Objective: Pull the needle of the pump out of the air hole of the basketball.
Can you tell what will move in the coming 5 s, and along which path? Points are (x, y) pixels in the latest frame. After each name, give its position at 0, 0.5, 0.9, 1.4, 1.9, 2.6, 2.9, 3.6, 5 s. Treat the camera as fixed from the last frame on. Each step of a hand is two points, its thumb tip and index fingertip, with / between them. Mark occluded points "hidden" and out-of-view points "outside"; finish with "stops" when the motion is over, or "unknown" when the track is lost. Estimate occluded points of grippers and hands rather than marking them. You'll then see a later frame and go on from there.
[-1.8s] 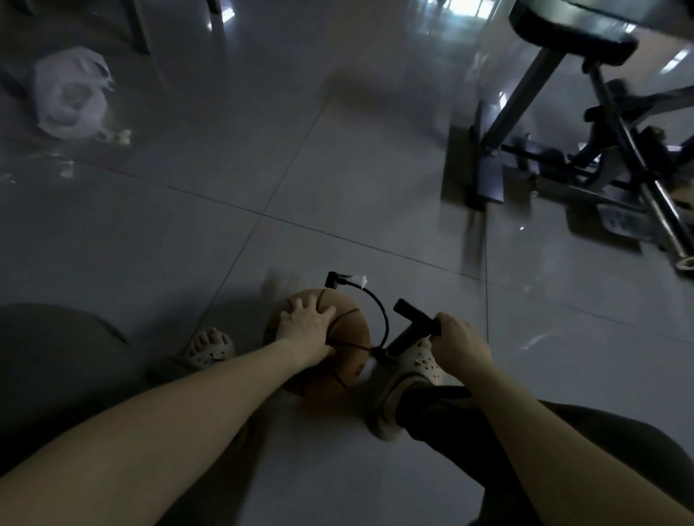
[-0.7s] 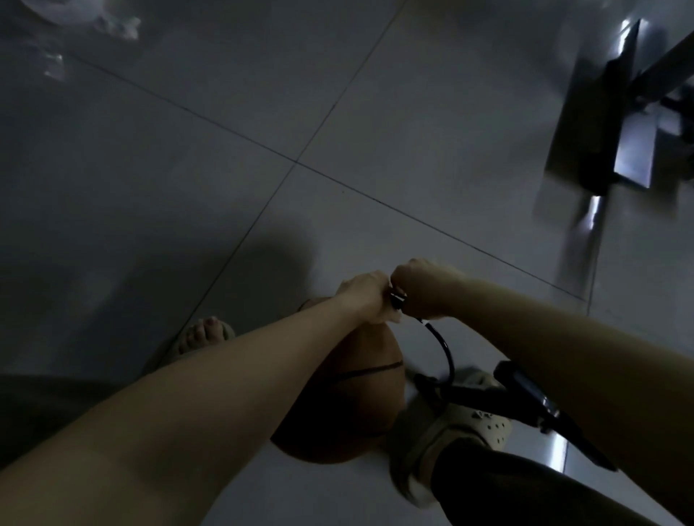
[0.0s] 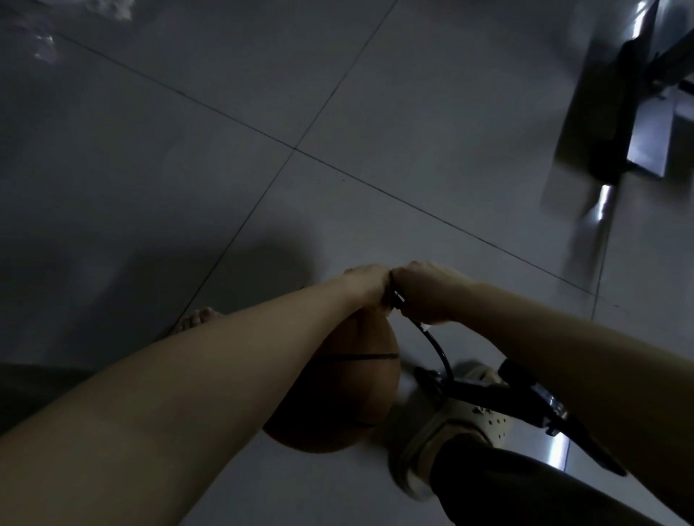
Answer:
orange basketball: (331, 377) (325, 387) (305, 410) (256, 430) (259, 450) (256, 440) outside hidden hidden
black hand pump with hose: (501, 398) (501, 398) (498, 397) (522, 367) (517, 400) (522, 388) (524, 400) (522, 405) (537, 429)
thin metal inflation needle: hidden hidden hidden hidden hidden hidden hidden (359, 307) (399, 337)
left hand: (383, 307)/(386, 301) (399, 328)/(398, 303) (373, 319)/(351, 309) (299, 293)/(272, 304) (281, 292)/(269, 300) (302, 238)/(292, 258) (311, 267)/(306, 288) (354, 313)/(348, 315) (391, 346)/(386, 345)
right hand: (405, 302)/(401, 295) (389, 295)/(395, 305) (405, 264)/(410, 269) (277, 354)/(288, 323) (277, 359)/(295, 323) (312, 306)/(344, 311) (366, 327)/(363, 330) (423, 364)/(413, 364) (420, 368)/(422, 355)

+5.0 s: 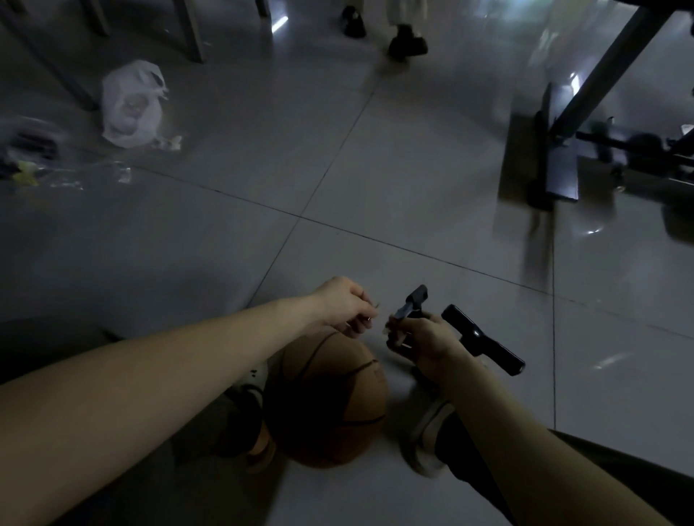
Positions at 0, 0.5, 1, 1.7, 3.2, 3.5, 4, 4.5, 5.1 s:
black hand pump with hose: (466, 348) (462, 350) (460, 351) (460, 351) (465, 348) (467, 347) (470, 332) (438, 356) (457, 362)
thin metal inflation needle: (375, 307) (374, 319) (375, 322) hidden (386, 319) (388, 321) hidden hidden hidden
left hand: (370, 312)/(369, 315) (367, 311)/(367, 314) (370, 310)/(372, 313) (375, 317)/(368, 322) (389, 312)/(386, 319) (378, 320)/(382, 321) (416, 290)/(392, 304) (418, 300)/(417, 310) (433, 289)/(431, 296)
right hand: (392, 325)/(392, 319) (390, 324)/(390, 316) (385, 325)/(388, 318) (382, 330)/(389, 321) (400, 324)/(397, 316) (409, 325)/(400, 317) (412, 309)/(395, 307) (420, 293)/(405, 311) (475, 351)/(463, 344)

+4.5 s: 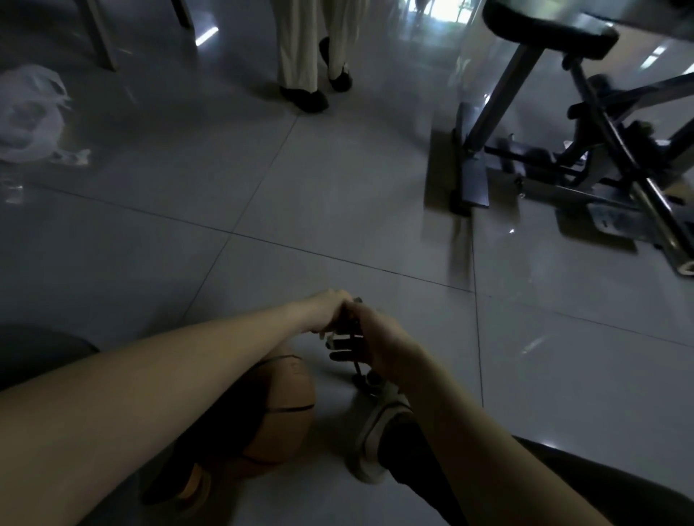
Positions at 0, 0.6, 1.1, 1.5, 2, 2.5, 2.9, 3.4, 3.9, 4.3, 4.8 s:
black hand pump with hose: (367, 363) (386, 366) (370, 361) (358, 375) (373, 366) (415, 371) (427, 382) (428, 396) (421, 386) (388, 320) (374, 360)
left hand: (346, 310)/(346, 321) (359, 299)/(358, 305) (362, 293)/(359, 303) (382, 258)/(383, 278) (381, 215)/(383, 239) (422, 217)/(418, 236) (431, 219)/(420, 231) (438, 251)/(418, 236) (431, 247)/(418, 240) (387, 215)/(368, 209) (380, 328)/(368, 326)
right hand: (343, 304)/(332, 323) (401, 354)/(391, 349) (413, 319)/(404, 320) (408, 279)/(393, 277) (408, 270)/(385, 259) (420, 268)/(395, 261) (406, 265)/(394, 261) (405, 266)/(394, 262) (399, 266)/(393, 262) (369, 321)/(377, 311) (356, 371)/(368, 364)

